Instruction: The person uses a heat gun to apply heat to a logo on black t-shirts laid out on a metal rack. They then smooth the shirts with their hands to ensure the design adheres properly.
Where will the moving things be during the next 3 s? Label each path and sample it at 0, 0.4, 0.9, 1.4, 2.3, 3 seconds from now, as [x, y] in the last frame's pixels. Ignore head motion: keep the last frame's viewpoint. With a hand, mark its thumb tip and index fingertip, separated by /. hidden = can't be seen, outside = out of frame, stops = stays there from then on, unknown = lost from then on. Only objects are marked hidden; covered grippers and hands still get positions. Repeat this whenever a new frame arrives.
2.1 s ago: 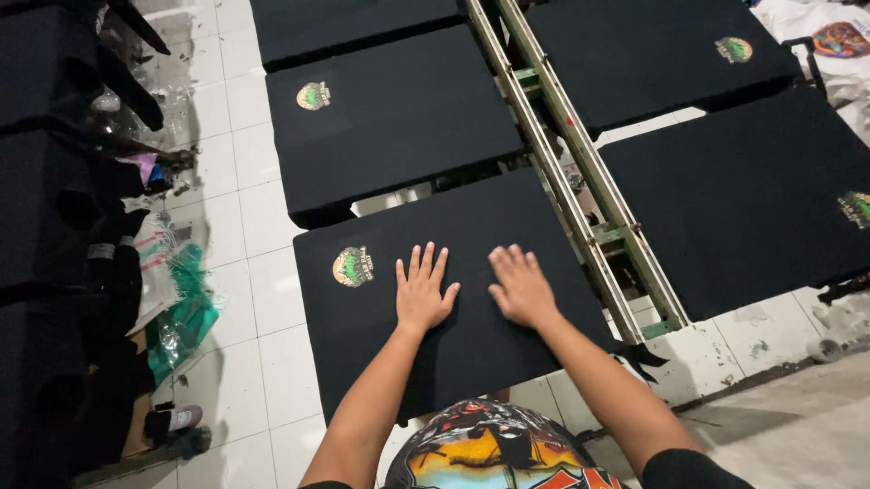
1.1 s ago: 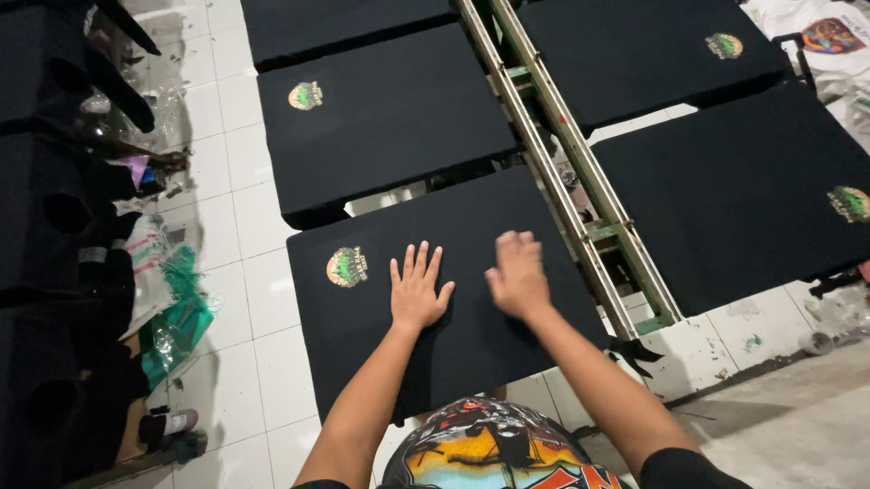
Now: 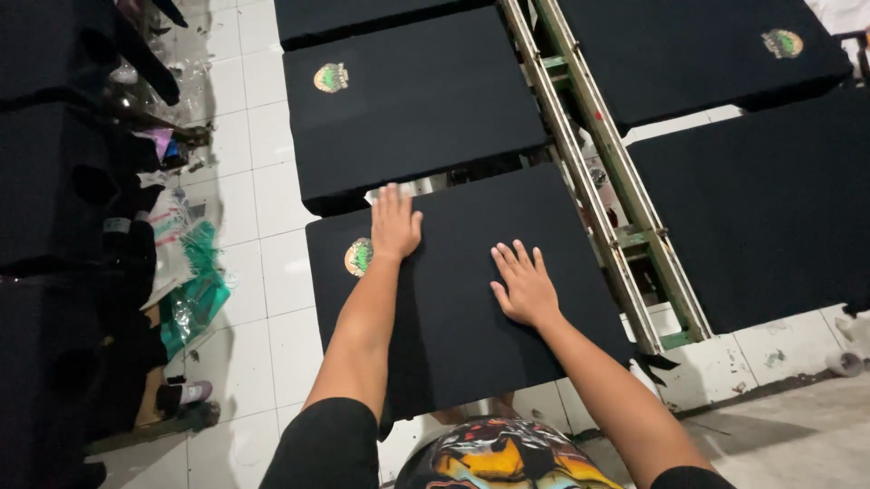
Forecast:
left hand: [423, 218]/[411, 192] [464, 216]/[463, 185] [505, 207]/[507, 179] [522, 196]/[510, 165] [467, 291]/[447, 261] [451, 337]/[427, 306]
right hand: [491, 285]/[493, 251] [494, 284]/[495, 250] [494, 283]/[496, 249] [495, 282]/[497, 248] [542, 254]/[546, 224] [537, 251]/[541, 221]

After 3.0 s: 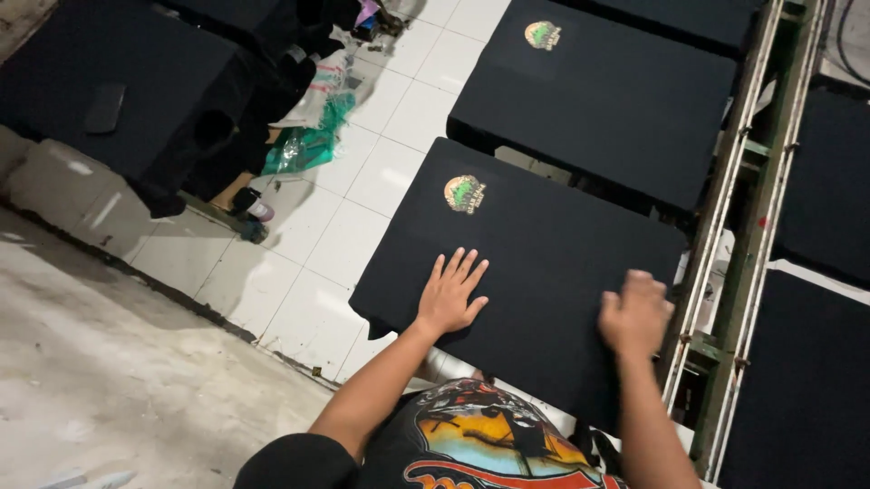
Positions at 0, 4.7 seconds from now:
right hand: [608, 291]/[632, 269] [467, 263]/[500, 255]

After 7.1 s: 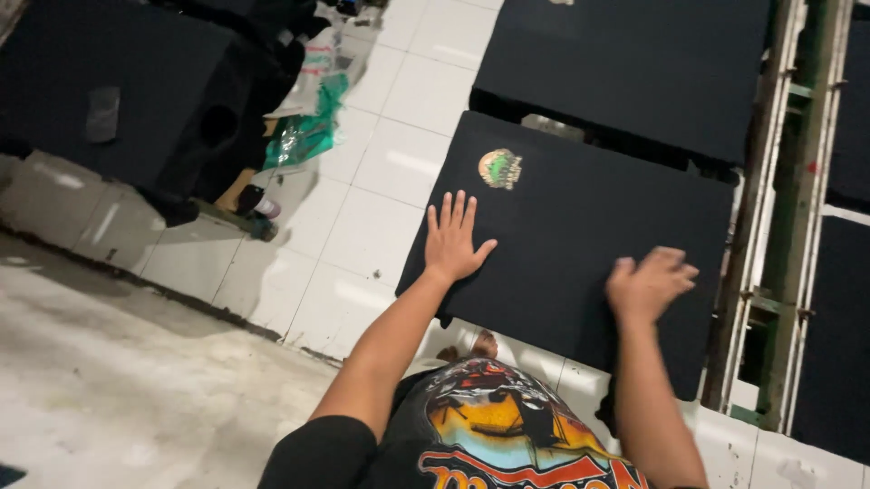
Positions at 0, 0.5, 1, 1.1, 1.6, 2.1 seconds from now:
left hand: [495, 243]/[473, 201] [490, 263]/[475, 220] [504, 282]/[494, 239] [503, 283]/[494, 240] [490, 259]/[474, 216] [492, 259]/[475, 215]
right hand: [627, 262]/[668, 248] [635, 290]/[667, 270] [514, 302]/[532, 266] [523, 298]/[535, 263] [621, 263]/[659, 248] [626, 258]/[649, 230]

